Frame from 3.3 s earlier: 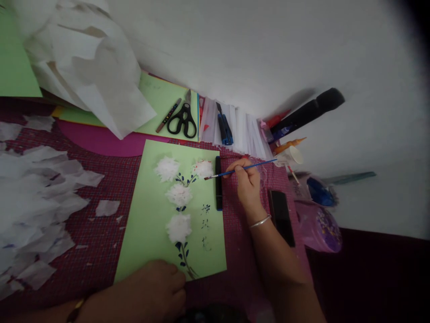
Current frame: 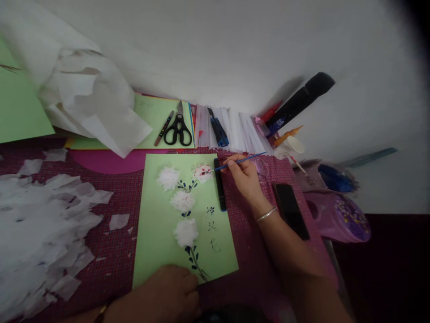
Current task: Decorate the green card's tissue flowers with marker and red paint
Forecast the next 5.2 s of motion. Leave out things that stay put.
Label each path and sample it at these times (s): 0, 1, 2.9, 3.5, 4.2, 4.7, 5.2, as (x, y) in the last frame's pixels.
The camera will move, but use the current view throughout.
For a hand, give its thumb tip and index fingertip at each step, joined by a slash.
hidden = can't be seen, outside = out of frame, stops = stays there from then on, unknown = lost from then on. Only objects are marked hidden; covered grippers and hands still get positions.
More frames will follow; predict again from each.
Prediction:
blue-handled paintbrush: (235, 162) (236, 161) (273, 148) (240, 162) (235, 164) (232, 167) (278, 151)
left hand: (197, 308)/(185, 317) (199, 316)/(187, 317) (198, 300)/(183, 305) (192, 308)/(185, 318) (196, 309)/(187, 318) (197, 301)/(187, 310) (200, 312)/(185, 310)
right hand: (227, 161)/(226, 165) (231, 157)/(230, 162) (267, 145)/(264, 151) (233, 160)/(230, 168) (229, 161)/(226, 167) (224, 166)/(222, 172) (282, 141)/(273, 149)

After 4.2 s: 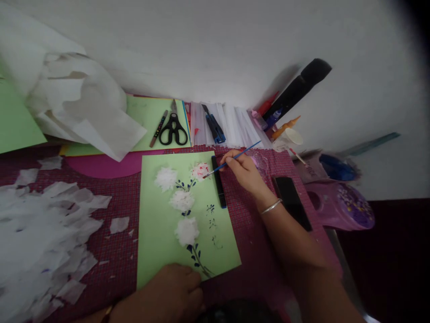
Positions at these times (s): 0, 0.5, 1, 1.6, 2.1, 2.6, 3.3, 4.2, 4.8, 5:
blue-handled paintbrush: (232, 160) (229, 163) (275, 143) (262, 141) (177, 170) (181, 169) (187, 159) (193, 162) (191, 174) (184, 180)
left hand: (201, 305)/(192, 313) (202, 297)/(192, 305) (205, 307)/(190, 306) (210, 310)/(192, 305) (212, 311)/(195, 303) (211, 309)/(193, 306) (210, 305)/(193, 307) stops
right hand: (225, 157)/(223, 163) (221, 163)/(219, 169) (279, 134)/(270, 142) (262, 129)/(253, 140) (170, 167)/(172, 172) (175, 163)/(180, 171) (186, 152)/(186, 159) (187, 157)/(188, 164) (179, 175)/(180, 181) (174, 179)/(176, 185)

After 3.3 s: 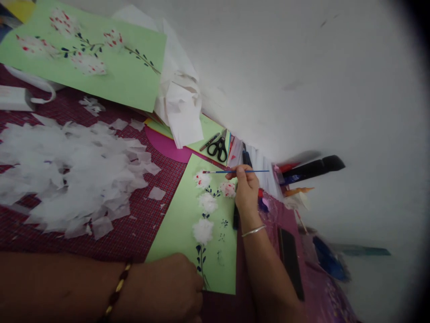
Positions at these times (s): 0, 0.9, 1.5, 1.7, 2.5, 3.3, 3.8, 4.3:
blue-handled paintbrush: (236, 171) (238, 175) (240, 182) (233, 184) (303, 187) (260, 177) (235, 178) (243, 176)
left hand: (195, 321)/(181, 312) (194, 318)/(183, 312) (195, 316)/(184, 313) (196, 317)/(184, 313) (190, 299)/(181, 310) (193, 314)/(184, 311) stops
right hand: (239, 166)/(233, 171) (237, 170)/(231, 175) (233, 178)/(227, 184) (228, 179)/(223, 185) (308, 181)/(301, 186) (270, 169)/(262, 176) (234, 173)/(228, 180) (243, 172)/(235, 176)

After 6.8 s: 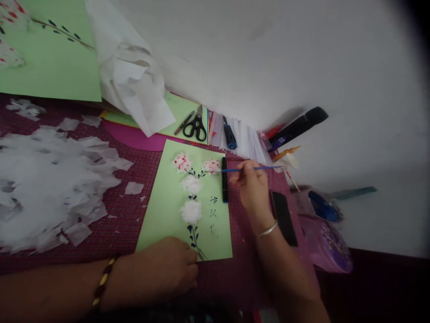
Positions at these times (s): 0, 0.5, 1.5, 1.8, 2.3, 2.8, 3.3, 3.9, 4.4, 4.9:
blue-handled paintbrush: (243, 170) (218, 185) (226, 182) (227, 189) (226, 191) (282, 162) (282, 162) (230, 174) (230, 176) (222, 180)
right hand: (247, 159)/(239, 167) (211, 184)/(206, 189) (221, 179)/(215, 184) (218, 187)/(213, 190) (218, 187)/(215, 194) (284, 156)/(273, 162) (282, 156)/(270, 162) (232, 165)/(225, 174) (230, 168)/(222, 177) (222, 172)/(216, 182)

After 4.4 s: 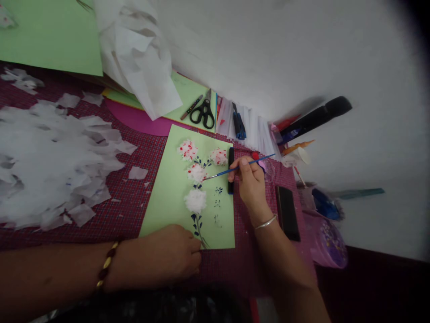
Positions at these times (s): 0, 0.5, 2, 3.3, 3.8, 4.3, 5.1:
blue-handled paintbrush: (239, 167) (230, 171) (299, 153) (243, 164) (226, 163) (237, 167) (243, 162)
right hand: (240, 158)/(230, 168) (231, 162)/(223, 172) (305, 145)/(288, 152) (247, 156)/(234, 166) (236, 153)/(228, 161) (239, 160)/(229, 168) (243, 155)/(234, 165)

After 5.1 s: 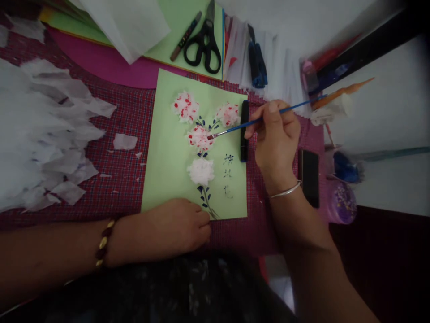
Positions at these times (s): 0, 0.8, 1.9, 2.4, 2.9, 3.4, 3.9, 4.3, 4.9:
blue-handled paintbrush: (263, 118) (338, 102) (258, 157) (263, 155) (263, 160) (256, 166) (252, 175) (258, 180) (320, 153)
left hand: (201, 239)/(196, 242) (216, 249)/(194, 245) (200, 236)/(194, 239) (202, 239)/(195, 241) (201, 239)/(194, 241) (203, 240)/(195, 241) (199, 238)/(194, 242) (200, 237)/(194, 242) (202, 231)/(191, 241)
right hand: (264, 105)/(249, 124) (356, 86)/(315, 100) (274, 143)/(252, 153) (274, 143)/(257, 154) (273, 149)/(256, 159) (267, 156)/(250, 165) (252, 169)/(238, 175) (254, 174)/(237, 184) (346, 143)/(308, 149)

